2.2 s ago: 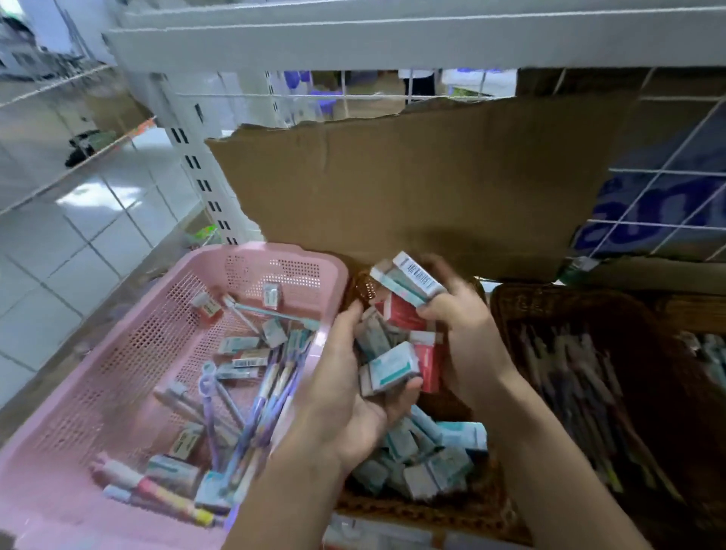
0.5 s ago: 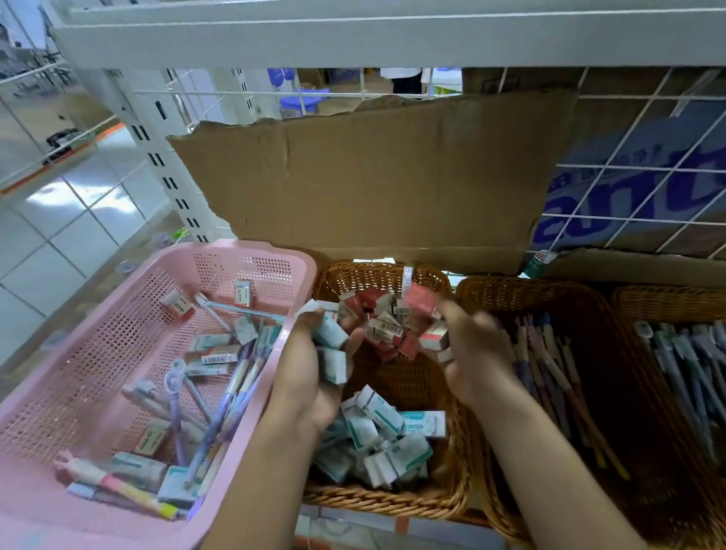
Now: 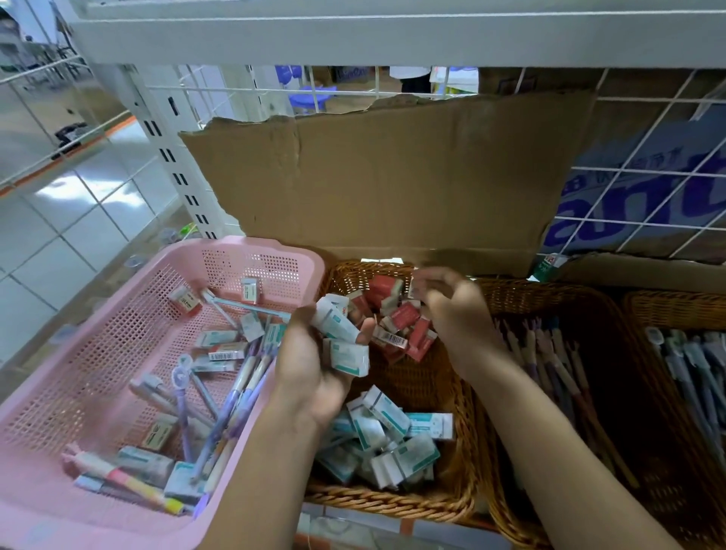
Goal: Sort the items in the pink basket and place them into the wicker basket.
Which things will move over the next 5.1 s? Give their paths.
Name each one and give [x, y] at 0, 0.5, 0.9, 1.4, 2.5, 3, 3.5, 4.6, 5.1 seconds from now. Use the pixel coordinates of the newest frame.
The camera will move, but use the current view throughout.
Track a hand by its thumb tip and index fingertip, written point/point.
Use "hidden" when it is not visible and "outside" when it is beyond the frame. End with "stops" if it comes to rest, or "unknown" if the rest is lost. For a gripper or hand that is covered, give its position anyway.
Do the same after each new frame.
handful of teal and white erasers: [341, 338] [407, 347] [379, 442] stops
red eraser: hidden [351, 330] [353, 389] [358, 306] hidden hidden hidden hidden hidden
bunch of purple and cream pens: [230, 408] [230, 408] [230, 408] hidden [216, 416] [189, 363] [169, 331] [394, 363] [489, 369]
purple spoon-shaped pen: [183, 411] [183, 411] [183, 411] hidden hidden hidden hidden hidden [581, 380]
purple spoon-shaped pen: hidden hidden hidden hidden hidden hidden [182, 424] [418, 481] [515, 488]
left hand: [320, 293]/[343, 295] [380, 350]/[365, 304] [391, 396]/[379, 380] [355, 306]/[350, 288] [207, 459]/[192, 403] [213, 389]/[186, 372] [188, 363]/[186, 353] [443, 388]/[455, 346] [543, 400]/[546, 351]
right hand: [424, 286]/[409, 274] [409, 343]/[396, 325] [396, 408]/[381, 400] [398, 337]/[396, 327] [263, 395]/[238, 360] [202, 332]/[185, 321] [238, 315]/[195, 263] [439, 383]/[420, 351] [571, 348]/[576, 323]

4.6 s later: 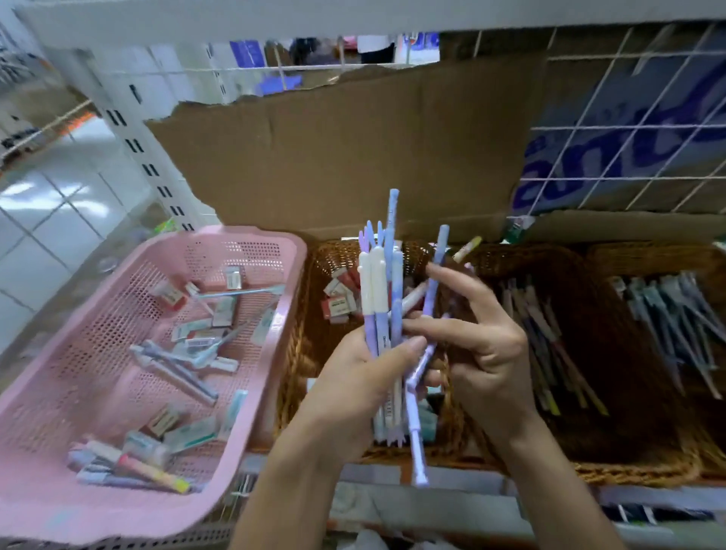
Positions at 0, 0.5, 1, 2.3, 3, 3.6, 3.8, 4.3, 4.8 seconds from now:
bunch of purple and cream pens: [383, 323] [485, 319] [566, 330] [625, 311] [599, 309] [591, 304] [582, 301] [627, 324] [643, 333]
purple spoon-shaped pen: hidden [547, 314] [701, 306] outside outside outside hidden hidden hidden
purple spoon-shaped pen: [414, 425] [516, 421] [602, 425] [698, 397] [674, 361] [684, 320] [702, 303] outside outside
left hand: [431, 340]/[438, 302] [521, 341]/[521, 298] [579, 341]/[594, 323] [621, 307]/[630, 293] [600, 298]/[596, 280] [599, 300]/[600, 285] [580, 297]/[594, 300] [633, 315]/[633, 330] [658, 326]/[655, 310]
right hand: [426, 338]/[406, 309] [543, 292]/[545, 270] [640, 296]/[626, 284] [657, 369]/[642, 355] [664, 380]/[644, 347] [622, 329]/[616, 347] [640, 304]/[645, 334] [660, 294]/[652, 323] [672, 291]/[663, 294]

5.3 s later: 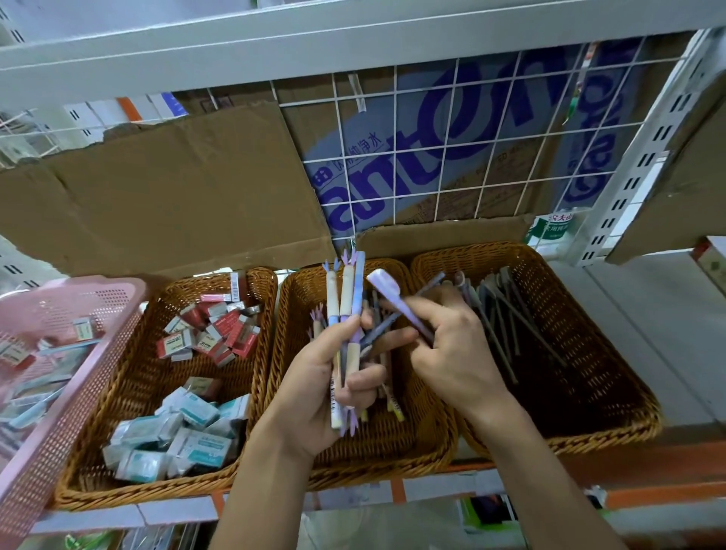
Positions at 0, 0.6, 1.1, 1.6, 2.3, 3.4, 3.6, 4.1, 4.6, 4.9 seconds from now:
bunch of purple and cream pens: [345, 335] [346, 332] [365, 327] [352, 336] [359, 332] stops
purple spoon-shaped pen: [411, 315] [475, 291] [473, 307] [473, 307] hidden hidden hidden hidden hidden hidden
bunch of pale blue novelty pens: hidden hidden hidden hidden hidden [48, 359] [23, 362] [58, 366] outside [48, 287]
red eraser: hidden hidden hidden hidden hidden hidden hidden hidden [25, 321] [73, 270]
teal and white eraser: hidden hidden hidden hidden hidden hidden hidden hidden [3, 304] [45, 246]
left hand: [363, 310]/[376, 318] [363, 321]/[380, 311] [381, 323]/[396, 319] [358, 315]/[380, 312] [181, 337]/[180, 328] [19, 357]/[34, 333] [8, 376]/outside [43, 405]/[38, 378] outside outside
right hand: [411, 332]/[383, 306] [469, 304]/[478, 297] [379, 306]/[367, 299] [394, 350]/[353, 334] [208, 338]/[198, 320] [60, 360]/[58, 351] outside/[49, 377] [82, 365]/[87, 342] [3, 334]/[5, 296] [18, 285]/[43, 262]

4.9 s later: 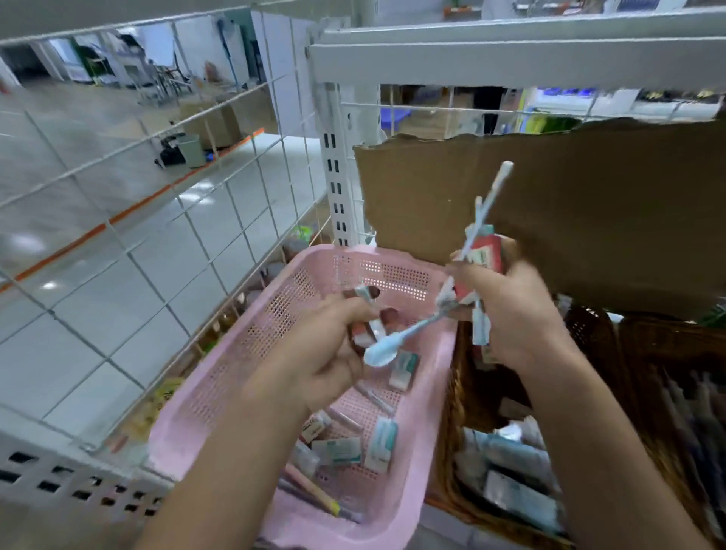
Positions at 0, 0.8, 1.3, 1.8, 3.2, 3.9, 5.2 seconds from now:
bunch of pale blue novelty pens: [459, 272] [684, 367] [638, 382] [604, 392] [502, 398] [521, 417] [482, 402]
red eraser: [481, 261] outside outside [683, 398] [616, 382] hidden hidden
teal and white eraser: [481, 232] outside [714, 392] [649, 386] [612, 306] hidden hidden
red eraser: [362, 332] hidden hidden [628, 416] [523, 374] [555, 381] [526, 349]
left hand: [386, 315]/[390, 299] [691, 358]/outside [715, 360]/[673, 356] [648, 359]/[633, 359] [532, 347]/[511, 333] [539, 363]/[547, 341] [490, 349]/[503, 347]
right hand: [446, 264]/[457, 245] [715, 379]/[695, 369] [698, 396]/[702, 362] [655, 395]/[622, 385] [619, 321]/[600, 279] [564, 394]/[546, 352] [551, 369]/[536, 355]

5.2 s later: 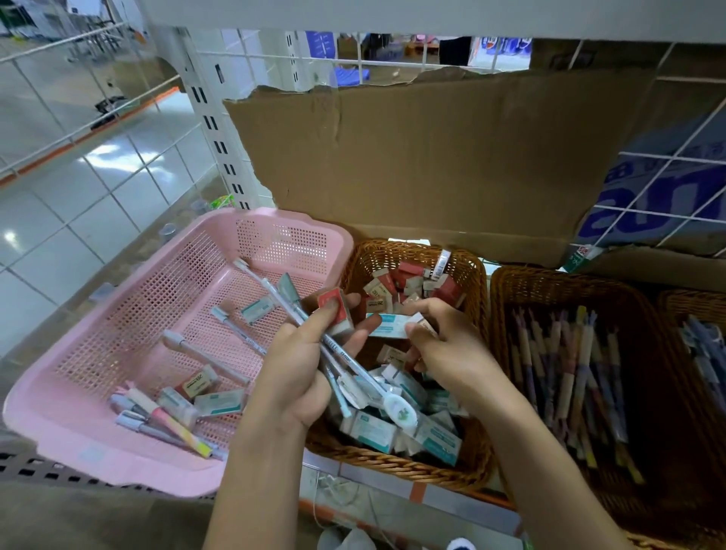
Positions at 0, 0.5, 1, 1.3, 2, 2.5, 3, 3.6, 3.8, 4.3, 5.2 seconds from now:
bunch of pale blue novelty pens: [331, 346] [338, 361] [345, 368] [352, 364] [358, 313] [392, 315] [508, 332] outside outside outside hidden
teal and white eraser: [395, 325] [431, 351] [430, 359] [429, 363] [429, 363] [429, 363] [429, 363] [429, 363] [429, 363] [429, 363] hidden
red eraser: [335, 310] [339, 309] [356, 311] [363, 313] hidden hidden hidden hidden hidden hidden hidden
left hand: [339, 297]/[351, 294] [346, 308]/[352, 299] [356, 322]/[364, 291] [360, 312]/[367, 301] [357, 280]/[355, 262] [402, 282]/[409, 270] [525, 281]/[537, 285] [719, 325]/[705, 354] outside [723, 326]/[710, 305] [168, 395]/[208, 342]
right hand: [407, 314]/[399, 303] [426, 323]/[405, 312] [415, 354]/[383, 333] [408, 328]/[402, 305] [399, 362]/[390, 342] [547, 287]/[544, 281] [573, 339]/[576, 289] outside outside outside [273, 317]/[276, 297]

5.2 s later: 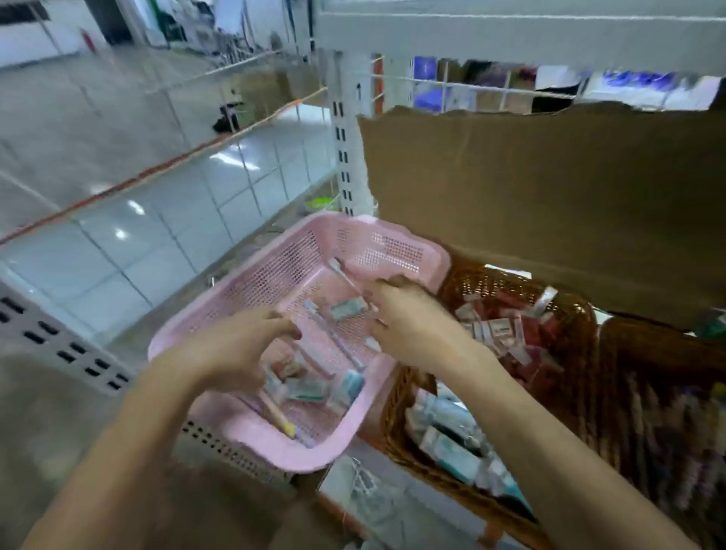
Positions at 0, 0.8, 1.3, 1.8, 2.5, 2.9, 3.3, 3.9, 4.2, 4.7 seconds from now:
bunch of pens and erasers: [281, 399] [305, 351] [297, 354] [297, 373] [319, 365] [316, 368] [299, 372] [306, 343] [317, 329] [257, 273]
small bunch of pale novelty pens: [334, 335] [334, 313] [345, 303] [346, 296] [342, 271] [344, 289] [338, 306] [342, 276] [352, 275] [316, 342]
pink plastic basket: [312, 335] [312, 335] [312, 335] [312, 335] [312, 335] [312, 335] [312, 335] [312, 335] [312, 335] [306, 367]
left hand: [268, 370]/[304, 330] [304, 364]/[304, 330] [297, 353]/[295, 340] [288, 386]/[297, 366] [318, 357]/[340, 338] [313, 367]/[331, 334] [293, 373]/[315, 351] [296, 318]/[333, 308] [310, 328]/[322, 307] [295, 279]/[286, 276]
right hand: [370, 320]/[373, 302] [343, 340]/[355, 299] [347, 339]/[354, 289] [353, 311]/[357, 319] [358, 296]/[357, 300] [358, 313]/[363, 308] [356, 330]/[363, 330] [337, 304]/[345, 315] [345, 305]/[349, 316] [326, 374]/[334, 374]

